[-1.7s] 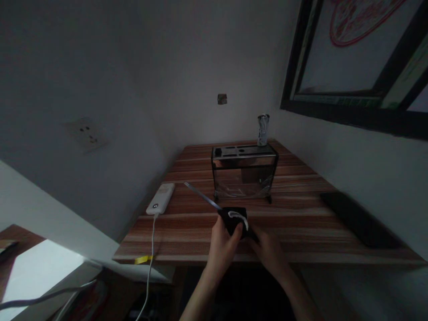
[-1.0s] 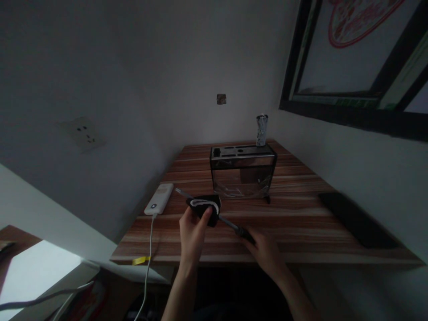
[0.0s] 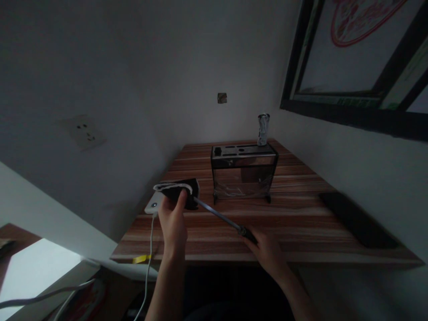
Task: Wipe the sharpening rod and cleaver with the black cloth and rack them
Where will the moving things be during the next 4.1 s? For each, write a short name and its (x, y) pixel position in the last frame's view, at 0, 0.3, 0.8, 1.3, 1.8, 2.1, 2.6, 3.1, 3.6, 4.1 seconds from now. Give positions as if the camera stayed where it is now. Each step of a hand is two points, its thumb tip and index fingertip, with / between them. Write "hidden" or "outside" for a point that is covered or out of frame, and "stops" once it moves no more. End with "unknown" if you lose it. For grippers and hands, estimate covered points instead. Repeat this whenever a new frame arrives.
black cloth with white edge: (179, 192) (201, 200) (231, 218) (231, 221) (227, 221) (215, 215) (186, 199) (173, 192) (191, 201) (231, 221)
sharpening rod with black handle: (221, 217) (224, 215) (219, 208) (216, 212) (213, 214) (218, 217) (220, 218) (220, 218) (222, 219) (216, 213)
left hand: (185, 191)/(184, 189) (206, 200)/(203, 197) (237, 219)/(232, 213) (238, 224)/(232, 215) (233, 222)/(228, 218) (221, 216)/(216, 212) (191, 199)/(189, 197) (178, 191)/(175, 187) (194, 201)/(193, 198) (237, 224)/(232, 217)

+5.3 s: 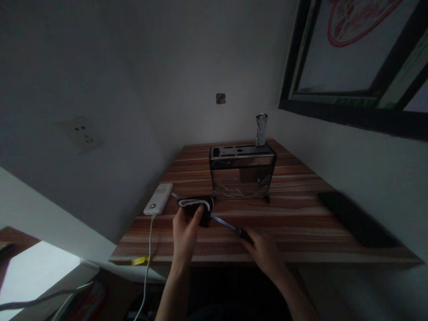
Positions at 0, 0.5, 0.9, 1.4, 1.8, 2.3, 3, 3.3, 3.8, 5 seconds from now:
black cloth with white edge: (197, 208) (168, 194) (171, 195) (195, 206) (221, 217) (228, 221) (201, 212) (177, 203) (170, 194) (231, 223)
left hand: (202, 208)/(199, 205) (172, 193)/(171, 189) (176, 192)/(175, 189) (200, 205)/(198, 202) (228, 218)/(224, 213) (234, 223)/(229, 217) (207, 212)/(203, 209) (181, 202)/(179, 199) (175, 192)/(173, 190) (238, 226)/(233, 219)

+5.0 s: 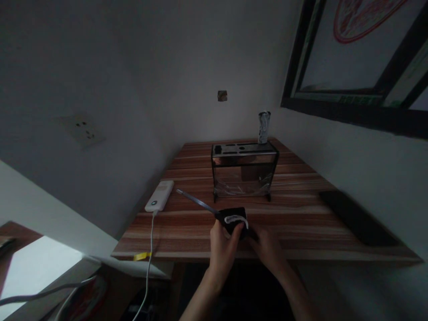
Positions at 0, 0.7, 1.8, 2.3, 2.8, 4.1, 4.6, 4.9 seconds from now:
black cloth with white edge: (233, 220) (227, 219) (171, 188) (201, 202) (232, 221) (195, 209) (162, 198) (142, 195)
sharpening rod with black handle: (215, 212) (212, 214) (221, 215) (225, 217) (215, 214) (218, 220) (217, 222) (217, 224)
left hand: (240, 223)/(235, 216) (233, 223)/(227, 216) (180, 189)/(176, 187) (210, 204)/(205, 201) (239, 225)/(235, 217) (201, 210)/(198, 207) (167, 196)/(166, 193) (148, 193)/(149, 187)

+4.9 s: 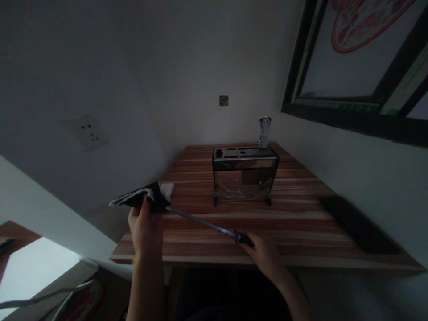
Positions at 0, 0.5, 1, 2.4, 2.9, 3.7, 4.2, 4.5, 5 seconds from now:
black cloth with white edge: (142, 198) (207, 201) (233, 224) (235, 229) stops
sharpening rod with black handle: (217, 228) (228, 219) (235, 213) (273, 69) (264, 89) (267, 99) (253, 99) (246, 106) (244, 130)
left hand: (149, 195)/(150, 190) (202, 200)/(202, 196) (231, 212)/(233, 205) (230, 224)/(240, 221) stops
right hand: (241, 243)/(236, 236) (246, 237)/(244, 232) (246, 233)/(246, 232) outside (304, 29)/outside (297, 63)/(291, 53) (261, 55)/(265, 60) (247, 61)/(254, 65) (243, 99)/(249, 101)

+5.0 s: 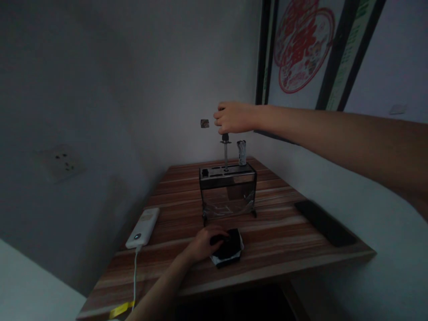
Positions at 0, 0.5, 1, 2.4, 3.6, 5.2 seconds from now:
sharpening rod with black handle: (225, 152) (225, 171) (226, 177) stops
left hand: (221, 243)/(229, 236) (222, 242)/(230, 236) (222, 243)/(230, 237) (222, 240)/(229, 234) (212, 228)/(217, 225) (263, 156)/(271, 152)
right hand: (222, 128)/(227, 129) (224, 155)/(227, 156) (225, 162)/(227, 163) (224, 162)/(225, 164) (239, 202)/(235, 201) (234, 232)/(235, 224)

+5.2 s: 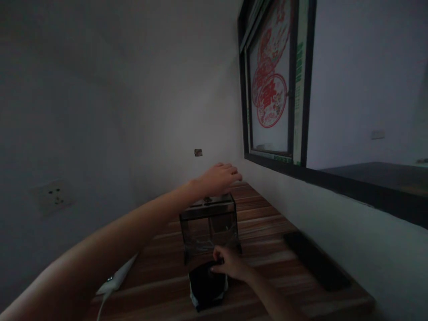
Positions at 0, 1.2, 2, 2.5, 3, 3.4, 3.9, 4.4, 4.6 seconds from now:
black cloth with white edge: (208, 284) (209, 283) (207, 283) (212, 277) (223, 260) (236, 272) (236, 259) (205, 262) (205, 264)
cleaver with patterned silver handle: (222, 215) (223, 210) (215, 156) (204, 136) (174, 255) (206, 261) (210, 259) (211, 248) (209, 248)
left hand: (233, 188)/(241, 184) (232, 191)/(233, 186) (214, 141)/(214, 141) (188, 155)/(179, 161) (180, 289)/(178, 302) (197, 303)/(195, 309) (202, 301)/(201, 307) (200, 296)/(202, 296) (199, 294)/(201, 293)
right hand: (214, 272)/(215, 262) (214, 276)/(214, 264) (214, 283)/(211, 263) (216, 264)/(213, 254) (228, 237)/(228, 233) (242, 267)/(244, 256) (243, 249)/(248, 243) (204, 284)/(190, 268) (208, 293)/(190, 276)

